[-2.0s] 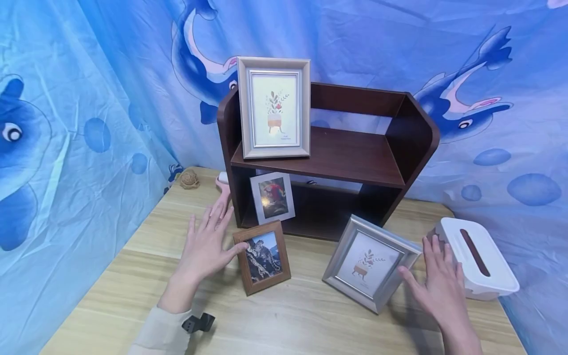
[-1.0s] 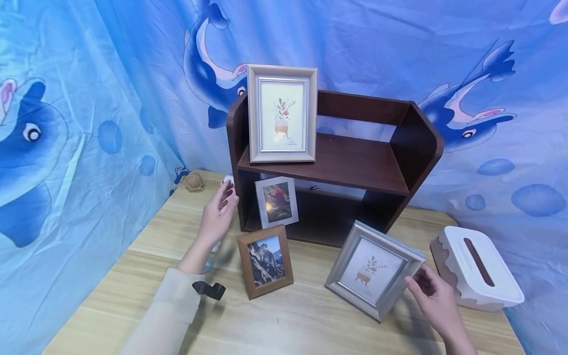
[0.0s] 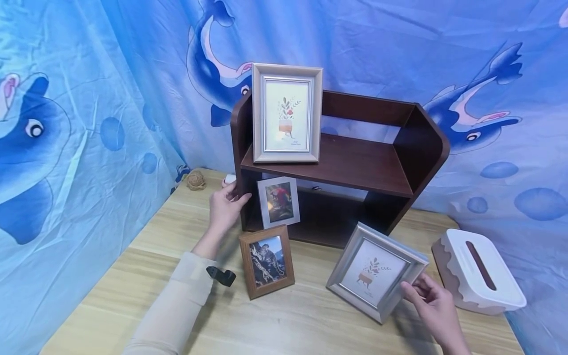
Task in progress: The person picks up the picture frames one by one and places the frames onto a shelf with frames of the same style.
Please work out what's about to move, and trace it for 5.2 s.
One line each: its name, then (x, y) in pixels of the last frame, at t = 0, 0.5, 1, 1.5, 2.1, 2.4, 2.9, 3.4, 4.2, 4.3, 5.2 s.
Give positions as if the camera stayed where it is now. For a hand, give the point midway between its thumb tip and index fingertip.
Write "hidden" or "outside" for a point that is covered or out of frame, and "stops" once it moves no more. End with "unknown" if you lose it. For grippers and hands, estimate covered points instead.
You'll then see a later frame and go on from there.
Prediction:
large silver picture frame with plant print: (376, 272) (375, 272) (376, 272) (378, 268) (394, 251) (402, 238) (409, 208) (416, 177) (417, 133) (416, 130) (394, 120)
right hand: (403, 282) (402, 282) (402, 282) (406, 276) (435, 257) (449, 244) (459, 213) (466, 178) (459, 127) (458, 123) (422, 113)

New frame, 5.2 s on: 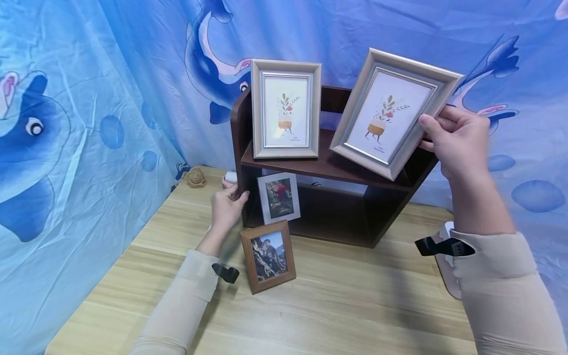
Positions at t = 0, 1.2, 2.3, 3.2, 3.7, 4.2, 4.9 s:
large silver picture frame with plant print: (392, 114) (383, 121) stops
right hand: (421, 107) (407, 123) (411, 129) (414, 134) (418, 141) (425, 158) (426, 189)

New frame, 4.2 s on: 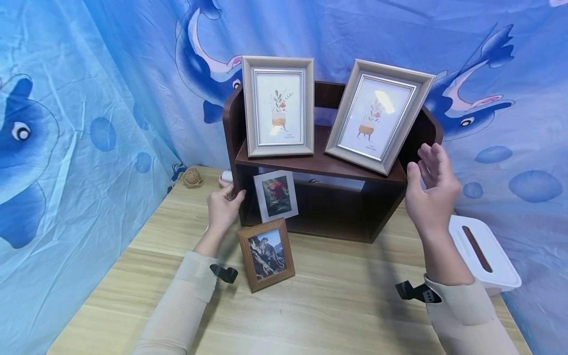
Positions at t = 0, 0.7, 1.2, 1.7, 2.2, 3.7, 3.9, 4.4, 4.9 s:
left hand: (235, 187) (235, 187) (235, 187) (235, 187) (236, 187) (226, 195) (224, 199) (227, 213) (230, 227)
right hand: (421, 151) (423, 182) (407, 200) (398, 209) (394, 207) (380, 211) stops

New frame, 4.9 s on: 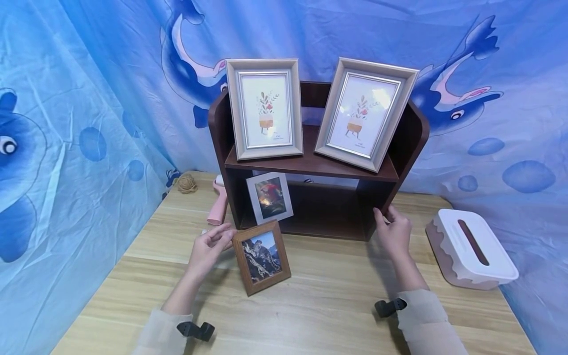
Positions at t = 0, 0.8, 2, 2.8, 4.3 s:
small brown wooden frame with mountain photo: (261, 257) (262, 258) (271, 252) (290, 229) (324, 208)
left hand: (224, 231) (236, 258) (249, 256) (267, 229) (302, 201)

